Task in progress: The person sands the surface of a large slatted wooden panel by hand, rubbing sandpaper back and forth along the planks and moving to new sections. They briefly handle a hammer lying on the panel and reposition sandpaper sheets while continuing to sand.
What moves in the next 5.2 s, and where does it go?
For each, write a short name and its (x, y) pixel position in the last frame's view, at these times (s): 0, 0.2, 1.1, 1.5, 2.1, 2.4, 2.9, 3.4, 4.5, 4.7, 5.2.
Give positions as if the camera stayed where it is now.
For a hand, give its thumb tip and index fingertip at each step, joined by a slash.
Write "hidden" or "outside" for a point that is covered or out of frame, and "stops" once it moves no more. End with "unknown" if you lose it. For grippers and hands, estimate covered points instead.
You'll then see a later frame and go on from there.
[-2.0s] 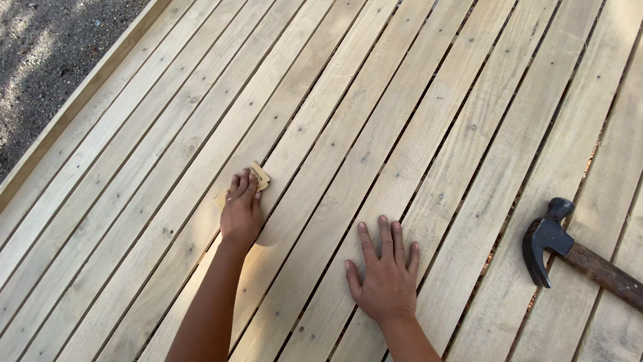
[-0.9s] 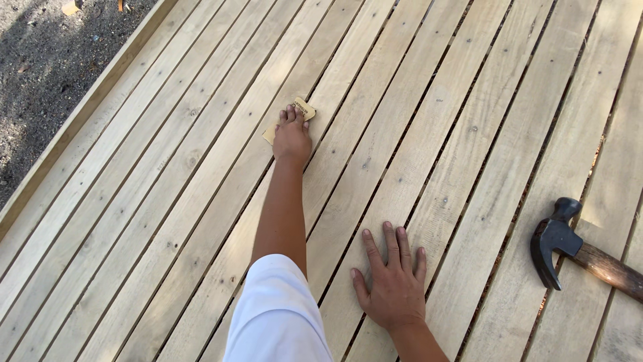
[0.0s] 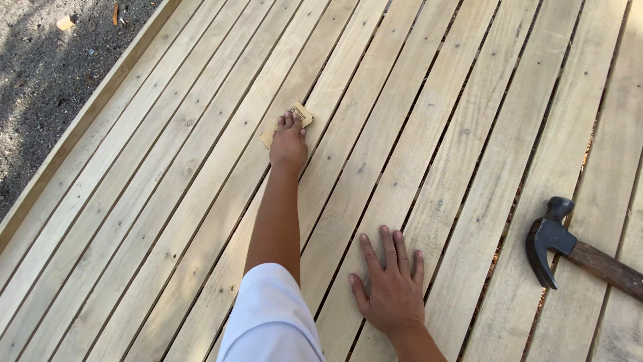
tan sandpaper sheet with black print: (287, 125) (265, 189) (285, 203) (305, 198) (340, 210) (342, 209) (351, 194) (380, 153) (411, 271) outside (396, 284)
left hand: (304, 124)/(296, 106) (279, 199)/(277, 178) (298, 215)/(299, 193) (317, 203)/(314, 184) (354, 236)/(341, 201) (305, 259)/(276, 242) (318, 254)/(288, 234) stops
right hand: (353, 276)/(363, 233) (352, 273)/(362, 231) (350, 273)/(360, 231) (348, 271)/(357, 230) (352, 264)/(370, 225) (356, 264)/(372, 220) (337, 221)/(336, 188) (367, 172)/(367, 145) (402, 299)/(397, 269) outside/(389, 346) (389, 313)/(382, 282)

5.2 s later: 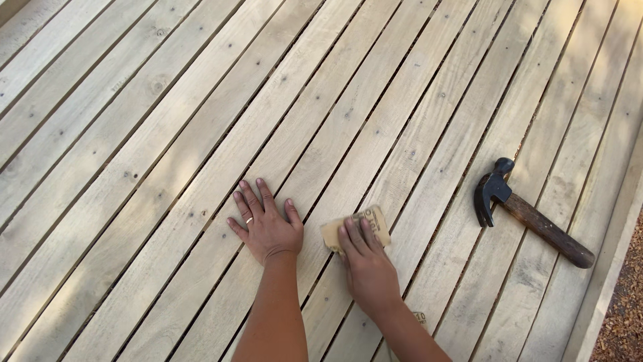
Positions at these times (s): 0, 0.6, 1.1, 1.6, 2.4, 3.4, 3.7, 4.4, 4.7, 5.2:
tan sandpaper sheet with black print: (356, 230) (376, 157) (397, 182) (373, 246) (409, 210) (426, 240) (440, 206) (450, 243) (441, 304) (441, 302)
left hand: (287, 201)/(257, 179) (287, 202)/(257, 180) (284, 204)/(254, 182) (284, 203)/(255, 180) (280, 206)/(249, 184) (377, 256)/(363, 223) (376, 256)/(364, 224) stops
right hand: (346, 255)/(344, 228) (361, 179)/(362, 159) (381, 199)/(383, 178) (356, 258)/(357, 231) (393, 227)/(397, 203) (410, 254)/(417, 234) (421, 219)/(428, 200) (435, 262)/(442, 239) (428, 325)/(433, 294) (433, 316)/(436, 286)

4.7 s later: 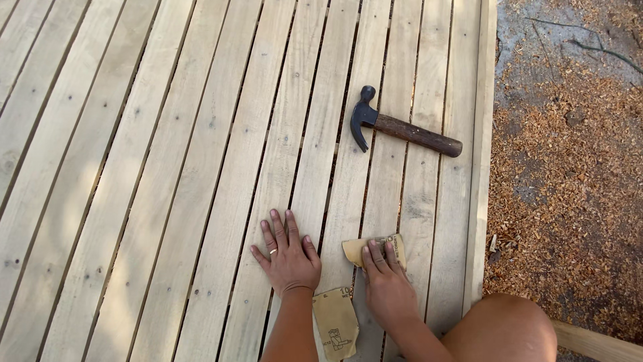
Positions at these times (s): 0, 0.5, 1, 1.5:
tan sandpaper sheet with black print: (375, 251) (373, 250) (385, 149) (414, 186)
right hand: (368, 274)/(366, 246) (368, 265)/(365, 238) (376, 170)/(379, 151) (403, 200)/(406, 181)

